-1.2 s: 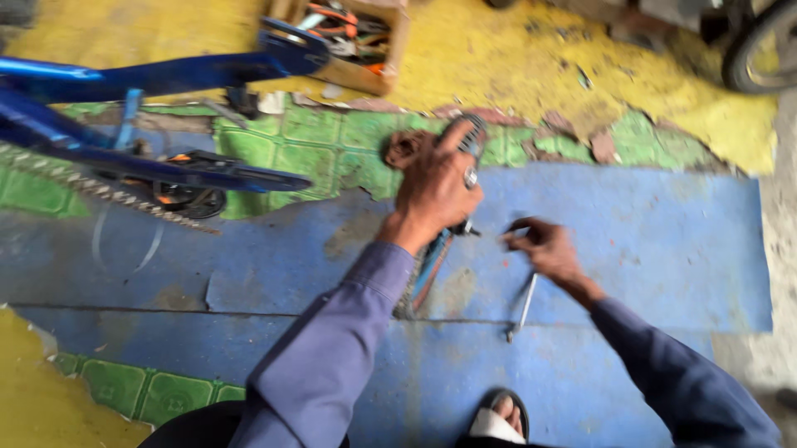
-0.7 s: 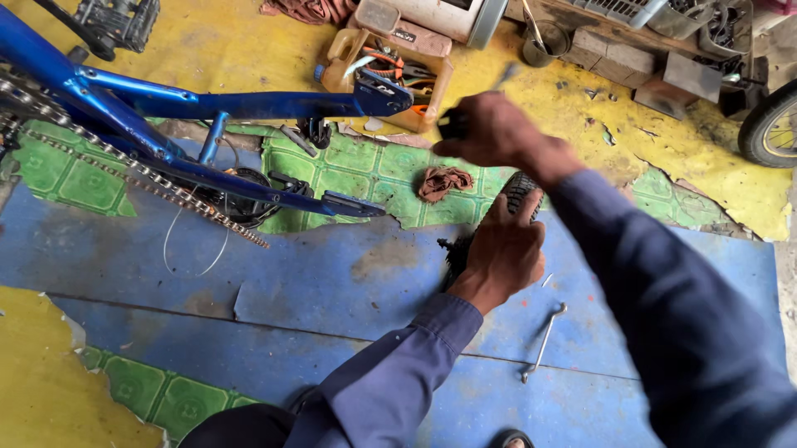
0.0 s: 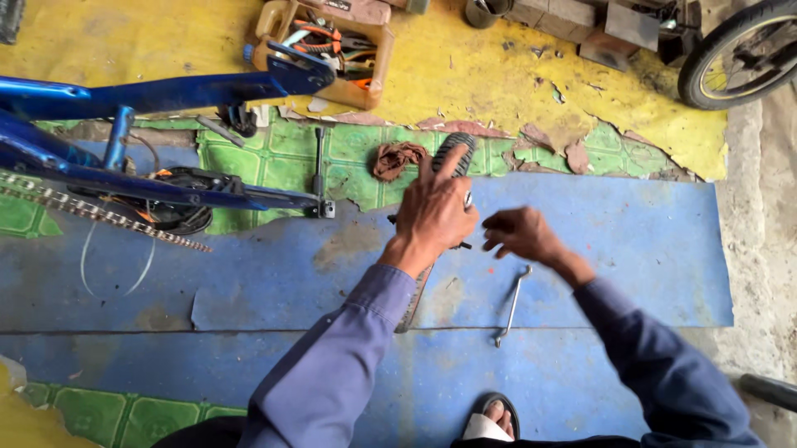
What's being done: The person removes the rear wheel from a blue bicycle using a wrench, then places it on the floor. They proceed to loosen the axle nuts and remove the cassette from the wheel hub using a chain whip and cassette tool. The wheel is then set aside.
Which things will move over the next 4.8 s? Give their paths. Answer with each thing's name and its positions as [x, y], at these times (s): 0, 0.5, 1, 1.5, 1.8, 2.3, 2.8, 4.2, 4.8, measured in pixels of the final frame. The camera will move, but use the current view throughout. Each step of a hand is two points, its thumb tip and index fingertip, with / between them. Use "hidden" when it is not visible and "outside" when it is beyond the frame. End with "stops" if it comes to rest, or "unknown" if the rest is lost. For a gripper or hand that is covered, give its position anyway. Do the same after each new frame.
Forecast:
large silver ring spanner: [467, 203] [472, 204] [472, 202] [479, 206] [478, 205] [475, 204] [476, 205] [474, 205] [456, 215]
left hand: [464, 210]/[456, 204] [467, 206]/[456, 200] [466, 205]/[452, 200] [472, 209]/[458, 202] [468, 207]/[458, 199] [467, 205]/[457, 195] [468, 206]/[457, 197] [469, 205]/[458, 195] [446, 206]/[433, 201]
right hand: [489, 234]/[484, 227] [470, 252]/[468, 243] [467, 249]/[465, 238] [472, 233]/[467, 248] [469, 239]/[466, 248] [465, 243]/[464, 243] [470, 234]/[465, 256] [465, 230]/[465, 256] [480, 293]/[502, 292]

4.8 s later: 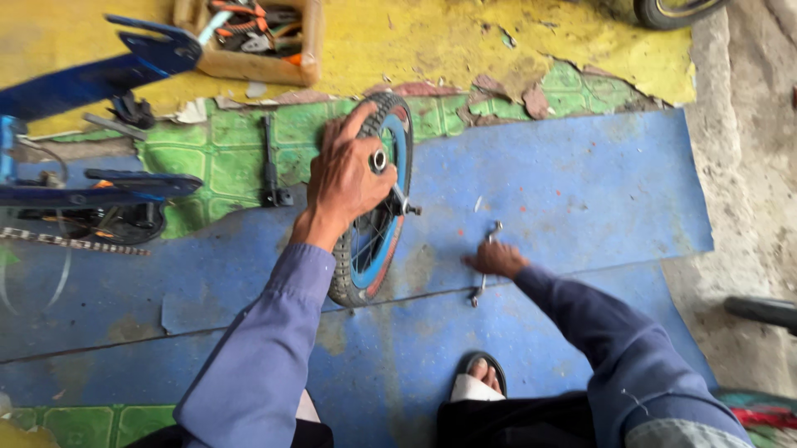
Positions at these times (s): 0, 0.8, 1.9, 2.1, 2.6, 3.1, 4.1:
small bicycle wheel with blue rim: [372, 205] [347, 209] [340, 223] [344, 236] [330, 226] [330, 226] [341, 228]
small silver wrench: [486, 265] [404, 186] hidden hidden hidden hidden hidden
large silver ring spanner: [387, 177] [388, 170] [298, 189] [303, 169] [315, 116] stops
left hand: [386, 170]/[373, 168] [383, 171]/[364, 166] [295, 187]/[272, 179] [284, 205]/[265, 198] [442, 222]/[447, 183] [516, 354]/[533, 301] [409, 293]/[398, 273]
right hand: [455, 257]/[479, 252] [393, 198]/[400, 196] [293, 78]/[300, 49] [370, 167]/[369, 142] [435, 253]/[442, 256] [426, 261]/[429, 263] [427, 246]/[428, 258]

